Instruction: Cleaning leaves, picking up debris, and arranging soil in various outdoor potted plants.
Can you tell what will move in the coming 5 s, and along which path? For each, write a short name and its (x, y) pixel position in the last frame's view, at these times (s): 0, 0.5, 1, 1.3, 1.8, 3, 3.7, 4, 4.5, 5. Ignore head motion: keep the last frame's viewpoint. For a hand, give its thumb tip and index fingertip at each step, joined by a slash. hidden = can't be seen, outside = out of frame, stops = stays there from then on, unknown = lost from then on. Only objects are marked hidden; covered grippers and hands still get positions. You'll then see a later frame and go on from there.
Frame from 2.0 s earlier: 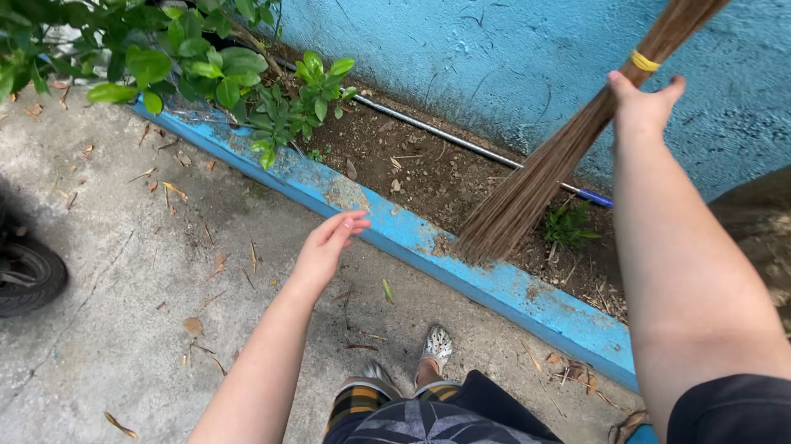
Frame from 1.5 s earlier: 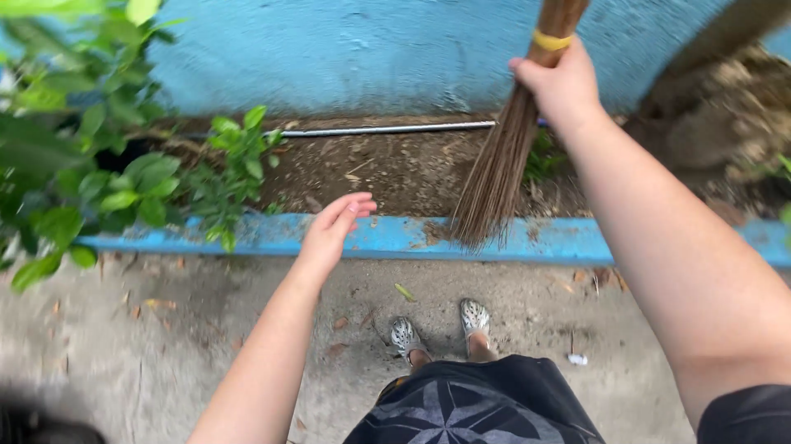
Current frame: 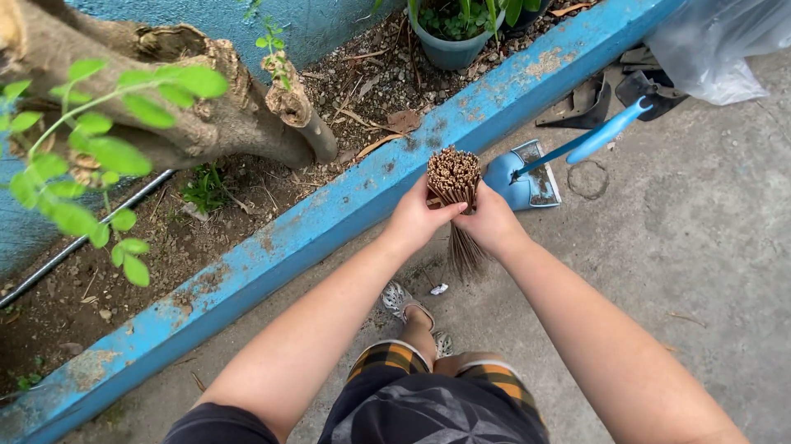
stick broom with yellow band: (459, 207) (477, 146) (461, 126) (465, 136) (474, 140) (460, 111) stops
left hand: (464, 206)/(447, 173) (425, 141)/(411, 129) (413, 152)/(404, 143) (411, 146)/(403, 138) (402, 156)/(396, 146) (526, 68)/(527, 59) outside outside outside outside
right hand: (452, 213)/(455, 183) (469, 143)/(475, 132) (457, 126)/(462, 117) (453, 127)/(455, 115) (462, 127)/(477, 100) (768, 19)/(738, 6) outside outside outside outside

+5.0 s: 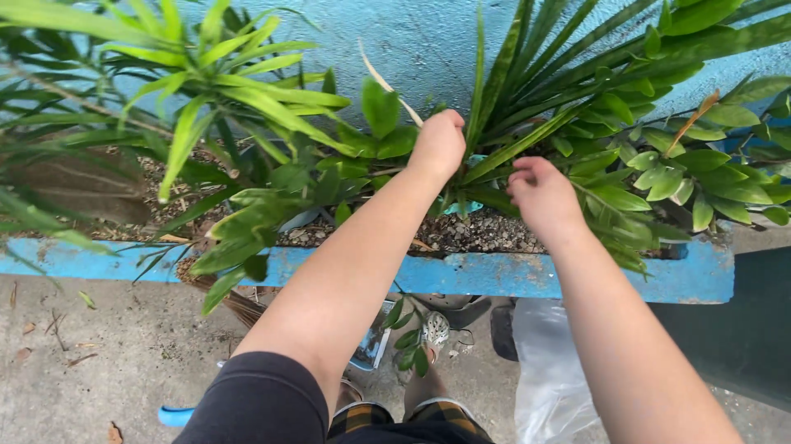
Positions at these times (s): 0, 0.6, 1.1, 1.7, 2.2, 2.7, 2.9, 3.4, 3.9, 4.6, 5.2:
dried tan leaf strip: hidden hidden (478, 150) (454, 253) (433, 291) (433, 291) hidden hidden hidden hidden hidden
left hand: (456, 126)/(461, 121) (446, 152)/(448, 153) (443, 148)/(444, 158) (407, 206)/(406, 195) (381, 186)/(382, 176) (300, 180)/(289, 154) (288, 206)/(281, 182) (286, 192)/(289, 174) (339, 169)/(325, 135) (331, 188)/(317, 167) (322, 194)/(311, 168)
right hand: (516, 183)/(514, 165) (524, 200)/(523, 183) (517, 187)/(506, 173) (457, 259)/(448, 249) (472, 281)/(466, 212) (398, 227)/(387, 208) (369, 180)/(376, 142) (333, 179)/(339, 152) (340, 225)/(335, 202) (346, 156)/(340, 150) (343, 139)/(339, 151)

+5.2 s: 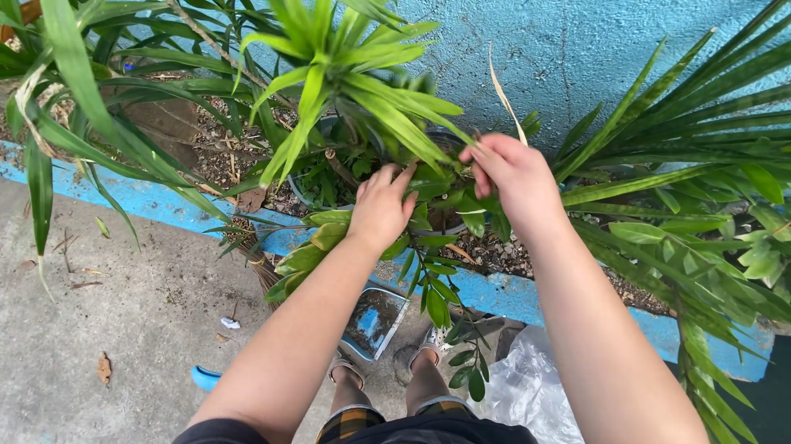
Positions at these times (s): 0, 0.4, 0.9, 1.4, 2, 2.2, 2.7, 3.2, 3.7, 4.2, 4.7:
left hand: (413, 195)/(409, 165) (391, 214)/(385, 180) (384, 242)/(385, 207) (403, 247)/(399, 229) (442, 166)/(439, 162) (422, 194)/(420, 170) (451, 207)/(438, 172) (467, 211)/(458, 180) (434, 220)/(441, 188) (427, 220)/(436, 192) (428, 219)/(438, 192)
right hand: (476, 151)/(465, 161) (492, 266)/(481, 271) (445, 216)/(439, 210) (423, 147)/(430, 119) (444, 173)/(443, 150) (448, 174)/(455, 139) (446, 142)/(446, 138) (428, 143)/(429, 140) (422, 158)/(426, 151) (427, 147)/(429, 140) (430, 133)/(432, 122)

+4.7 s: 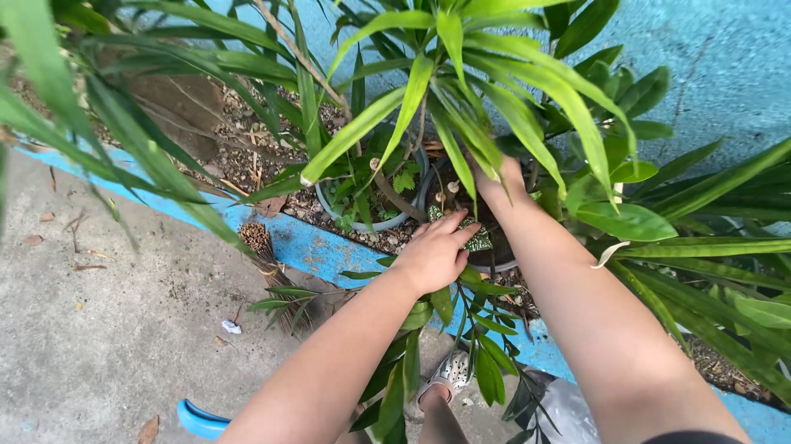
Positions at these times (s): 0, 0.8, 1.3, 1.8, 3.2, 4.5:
withered yellow-brown leaves: hidden (546, 319) (687, 420) stops
left hand: (464, 255)/(477, 224) (458, 272)/(468, 238) (446, 274)/(458, 242) (448, 272)/(457, 240) (474, 308)/(464, 266) (461, 253)/(465, 246)
right hand: (472, 152)/(474, 138) (538, 332)/(542, 314) (509, 261)/(505, 242) (499, 221)/(495, 214) (530, 293)/(527, 277) (489, 200)/(491, 152)

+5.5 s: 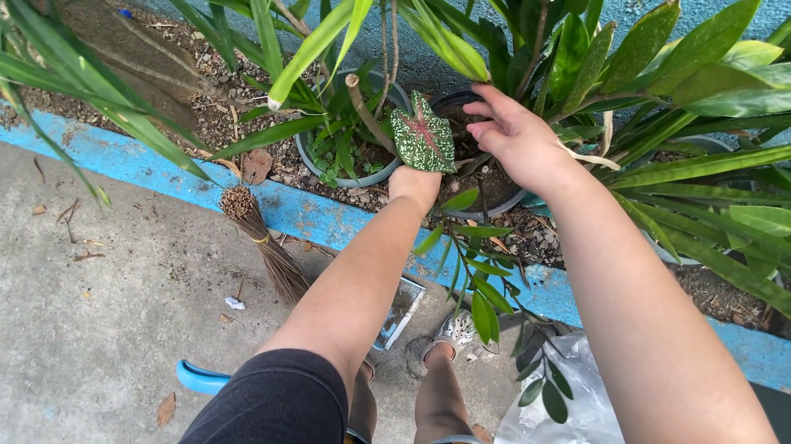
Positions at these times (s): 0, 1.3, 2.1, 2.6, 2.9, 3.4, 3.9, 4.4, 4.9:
left hand: (424, 180)/(428, 180) (379, 272)/(380, 244) (571, 351)/(578, 339) (512, 229)/(500, 225) (570, 208)/(568, 233) (648, 171)/(663, 166) (583, 171)/(609, 142) (568, 157)/(604, 131) (548, 169)/(568, 155)
right hand: (483, 139)/(476, 86) (448, 227)/(441, 212) (646, 302)/(678, 283) (691, 317)/(687, 286) (695, 333)/(691, 284) outside (654, 189)/(639, 170) (626, 217)/(619, 212) (588, 200)/(587, 203)

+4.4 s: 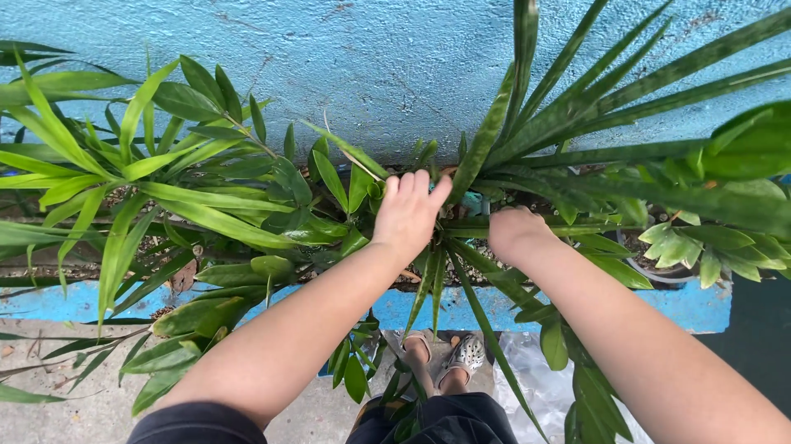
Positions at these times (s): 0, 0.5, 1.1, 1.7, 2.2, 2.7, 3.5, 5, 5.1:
left hand: (422, 206)/(445, 177) (411, 219)/(424, 203) (409, 218)/(422, 203) (424, 219)/(444, 193) (528, 393)/(543, 415) (577, 330)/(569, 314) (548, 222)/(556, 176) (539, 224)/(557, 184) (538, 221)/(551, 187)
right hand: (502, 237)/(501, 230) (483, 220)/(486, 220) (446, 196)/(456, 190) (505, 219)/(494, 208) (621, 276)/(639, 247) (555, 247)/(543, 228) (560, 241)/(564, 223) (521, 244)/(532, 227) (509, 245)/(528, 229)

